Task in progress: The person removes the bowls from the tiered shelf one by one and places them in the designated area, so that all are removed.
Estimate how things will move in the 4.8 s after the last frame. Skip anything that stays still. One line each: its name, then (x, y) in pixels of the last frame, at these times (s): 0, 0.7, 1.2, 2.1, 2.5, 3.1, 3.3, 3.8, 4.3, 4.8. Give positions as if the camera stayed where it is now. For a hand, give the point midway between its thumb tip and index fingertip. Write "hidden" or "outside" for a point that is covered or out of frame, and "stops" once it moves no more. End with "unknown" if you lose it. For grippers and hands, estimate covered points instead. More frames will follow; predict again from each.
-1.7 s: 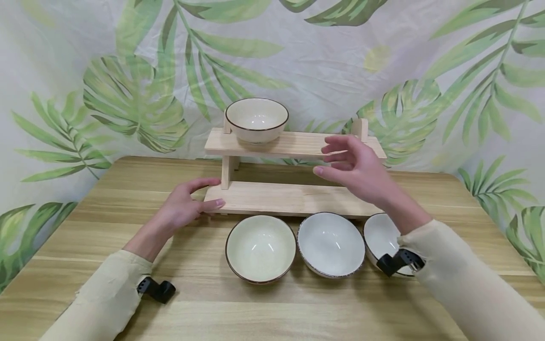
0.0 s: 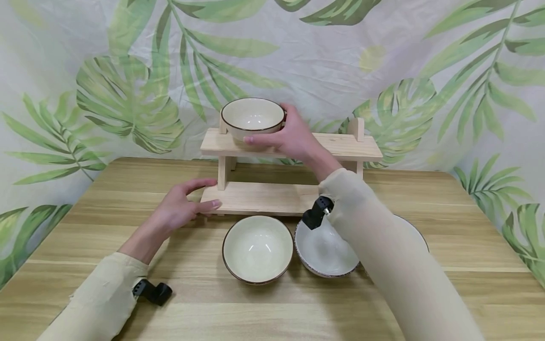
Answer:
cream bowl with brown rim: (253, 120) (252, 120) (254, 121) (269, 126) (277, 129) (293, 137) (298, 139) (323, 149) (353, 163) (391, 178)
right hand: (252, 121) (249, 118) (250, 118) (265, 122) (274, 125) (289, 134) (294, 137) (318, 148) (348, 161) (387, 176)

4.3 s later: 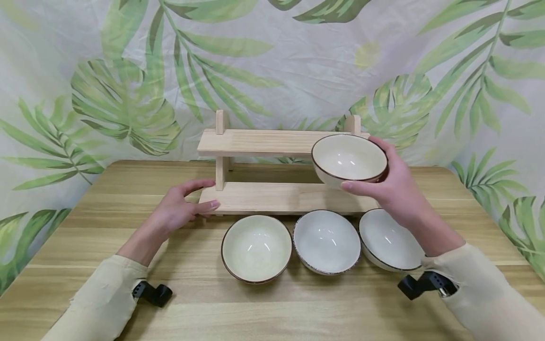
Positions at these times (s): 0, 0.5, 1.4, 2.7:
cream bowl with brown rim: (349, 161) (387, 175) (442, 204) (444, 225)
right hand: (344, 159) (383, 173) (435, 203) (435, 224)

